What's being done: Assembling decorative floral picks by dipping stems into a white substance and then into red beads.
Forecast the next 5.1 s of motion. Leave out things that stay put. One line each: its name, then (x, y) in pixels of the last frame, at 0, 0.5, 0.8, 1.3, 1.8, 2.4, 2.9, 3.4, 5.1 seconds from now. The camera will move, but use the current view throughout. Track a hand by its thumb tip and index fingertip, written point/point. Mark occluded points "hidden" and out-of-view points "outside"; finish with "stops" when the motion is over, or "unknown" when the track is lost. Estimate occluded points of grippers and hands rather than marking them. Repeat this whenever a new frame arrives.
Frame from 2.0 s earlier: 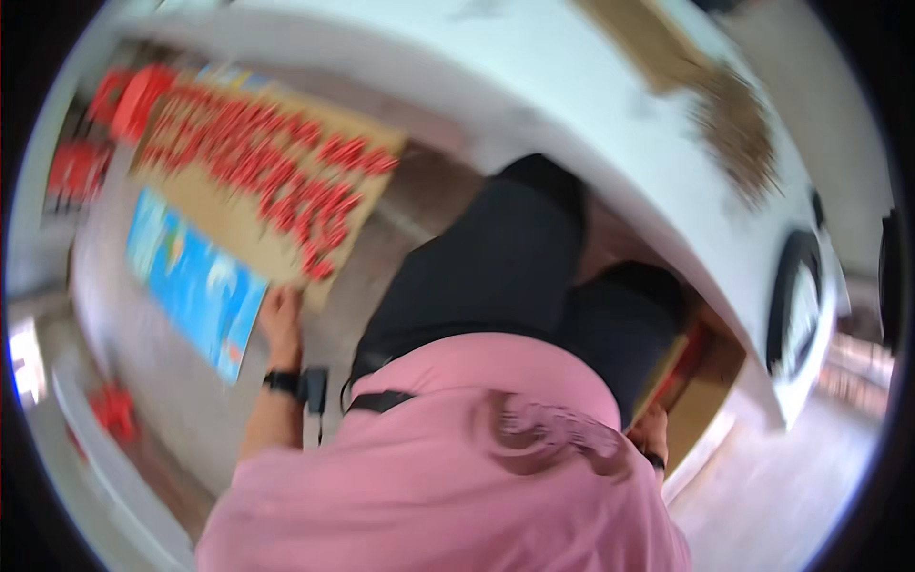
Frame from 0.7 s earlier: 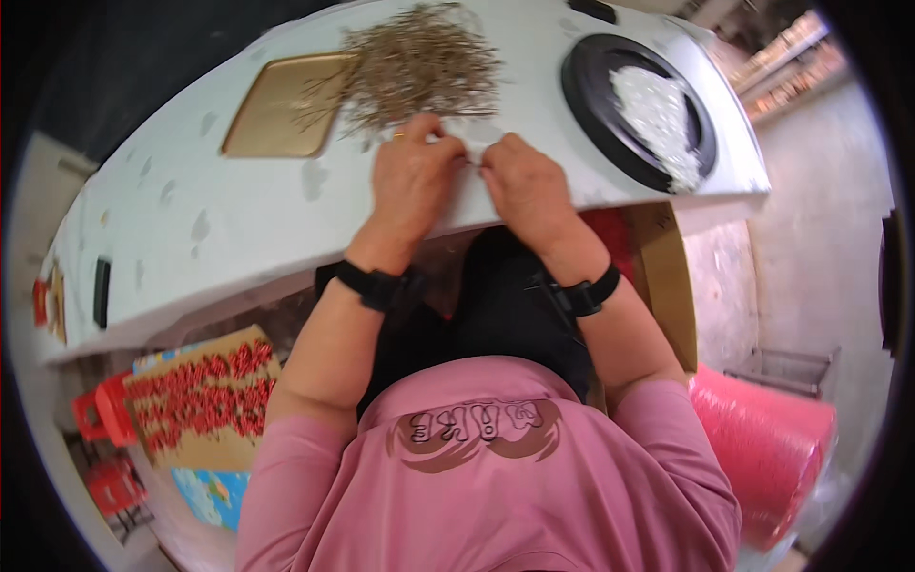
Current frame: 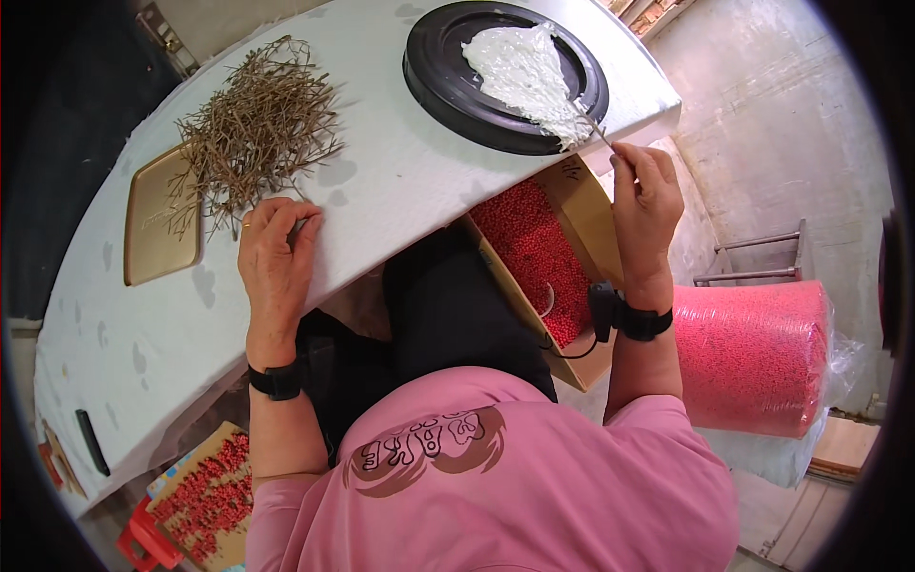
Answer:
branched brown floral stem: (590, 124) (577, 129) (585, 133) (510, 68) (549, 103) (621, 112) (529, 82) (551, 96) (580, 130)
right hand: (619, 160)/(619, 145) (604, 151)/(597, 141) (621, 151)/(615, 140) (540, 73)/(535, 70) (579, 103)/(578, 104) (652, 123)/(647, 117) (561, 77)/(558, 75) (577, 96)/(579, 98) (622, 134)/(619, 134)

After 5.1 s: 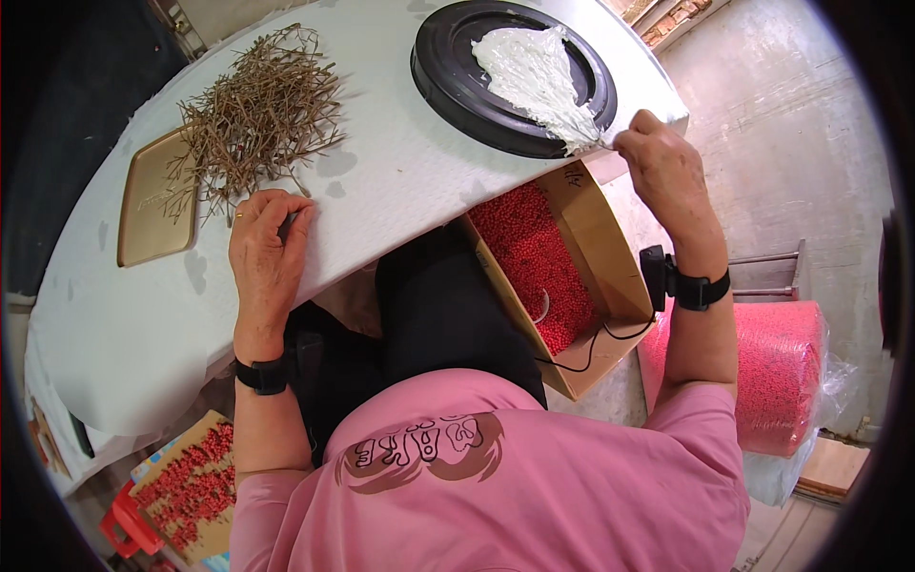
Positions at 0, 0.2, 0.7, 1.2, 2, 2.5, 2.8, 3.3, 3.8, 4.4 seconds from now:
branched brown floral stem: (588, 136) (621, 134) (565, 110) (585, 138) (576, 120) (604, 112) (574, 116) (586, 120) (602, 151) (563, 226)
left hand: (305, 213)/(303, 206) (306, 212)/(303, 206) (307, 213)/(303, 207) (306, 212)/(303, 206) (306, 212)/(303, 206) (305, 212)/(301, 205) (309, 213)/(305, 206) (305, 211)/(302, 205) (456, 230)/(460, 219) (578, 247)/(582, 256)
right hand: (630, 142)/(626, 142) (651, 138)/(648, 134) (594, 115)/(591, 111) (613, 137)/(609, 136) (603, 129)/(599, 120) (640, 136)/(637, 125) (606, 123)/(601, 115) (618, 128)/(615, 123) (631, 166)/(626, 157) (581, 255)/(588, 249)

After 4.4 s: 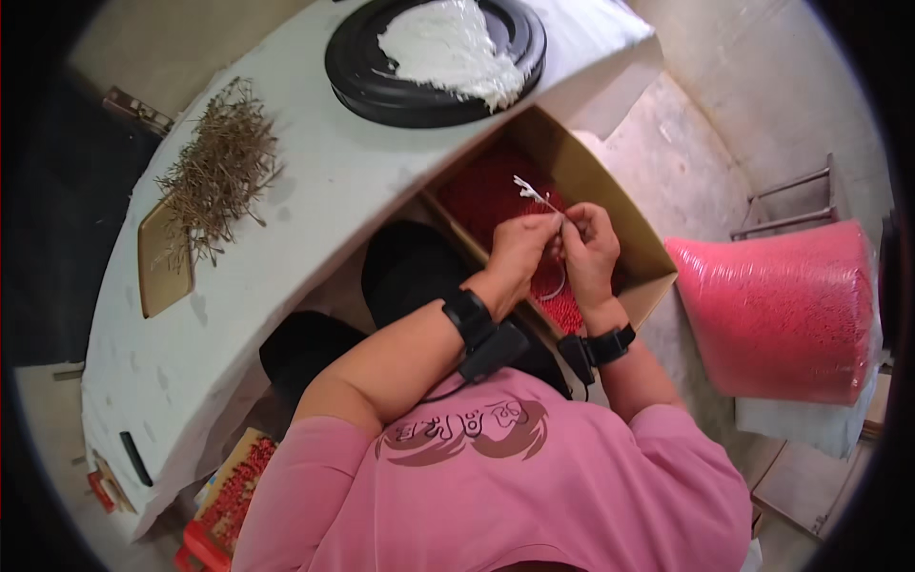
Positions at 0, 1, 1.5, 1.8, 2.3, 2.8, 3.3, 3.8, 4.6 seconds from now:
branched brown floral stem: (536, 196) (511, 216) (506, 214) (509, 213) (503, 209) (490, 208) (494, 210) (487, 204) (488, 206)
small white bowl: (549, 280) (576, 284) (543, 268) (536, 264) (523, 257) (548, 213) (544, 256) (554, 234) (551, 271)
left hand: (557, 214)/(565, 223) (495, 239)/(491, 239) (490, 236)/(485, 236) (490, 234)/(485, 235) (487, 231)/(485, 229) (478, 226)/(473, 228) (481, 226)/(473, 230) (476, 213)/(467, 221) (479, 219)/(470, 221)
right hand: (565, 222)/(571, 214) (564, 285)/(568, 278) (528, 276)/(526, 274) (518, 267)/(512, 264) (538, 270)/(535, 259) (566, 212)/(572, 184) (533, 267)/(542, 258) (567, 242)/(556, 234) (535, 268)/(539, 271)

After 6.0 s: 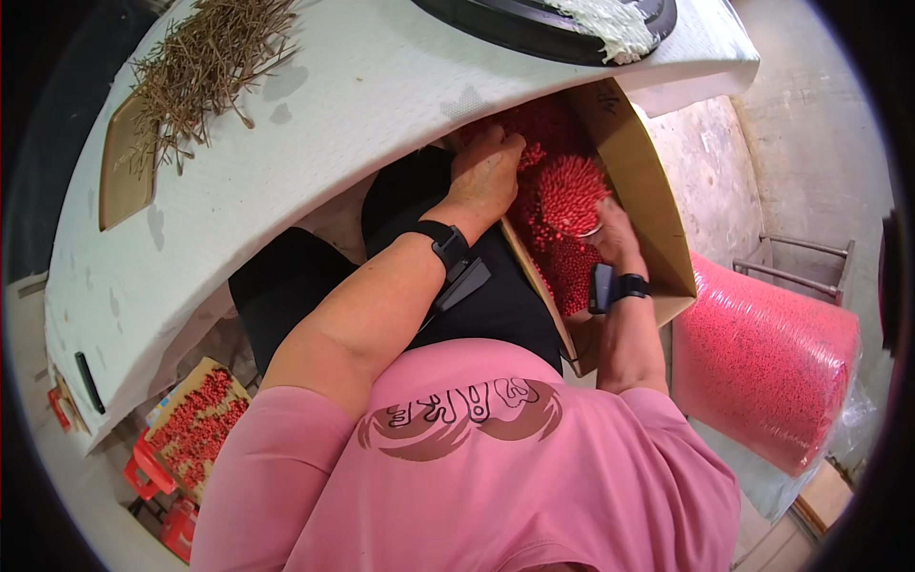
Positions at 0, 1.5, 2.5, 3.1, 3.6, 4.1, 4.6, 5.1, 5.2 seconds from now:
branched brown floral stem: (532, 154) (551, 162) (541, 163) (531, 155) (544, 152) (539, 144) (543, 159) (546, 169) (554, 166)
small white bowl: (575, 202) (574, 209) (577, 192) (588, 192) (580, 205) (581, 202) (614, 170) (572, 222) (578, 226)
right hand: (594, 196)/(585, 186) (563, 203)/(577, 185) (567, 189)/(584, 171) (613, 186)/(611, 163) (574, 202)/(587, 188) (603, 197)/(597, 180) (616, 168)/(643, 146) (578, 213)/(593, 201) (574, 222)/(593, 209)

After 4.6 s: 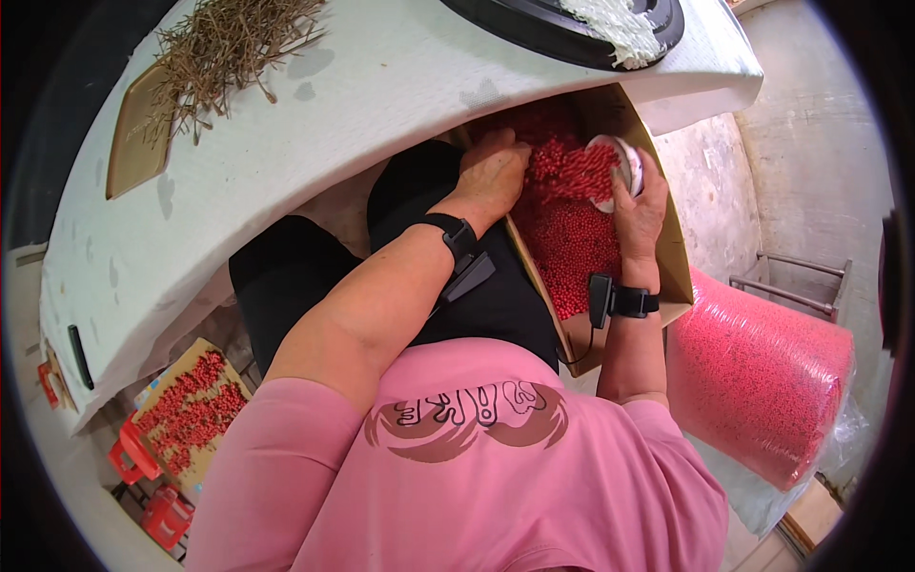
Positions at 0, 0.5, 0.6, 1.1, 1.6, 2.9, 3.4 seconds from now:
branched brown floral stem: (545, 159) (547, 168) (554, 166) (541, 155) (563, 150) (228, 437) (266, 435)
small white bowl: (613, 172) (571, 225) (576, 229) (583, 216) (588, 195) hidden hidden
left hand: (523, 163)/(519, 161) (522, 163)/(522, 160) (526, 165)/(526, 160) (516, 161)/(515, 161) (541, 156)/(540, 156) (244, 453)/(244, 450) (279, 451)/(280, 449)
right hand: (615, 170)/(641, 149) (576, 216)/(591, 206) (572, 226)/(591, 213) (601, 207)/(595, 197) (600, 187)/(602, 175) (560, 179)/(564, 164) (558, 183)/(569, 161)

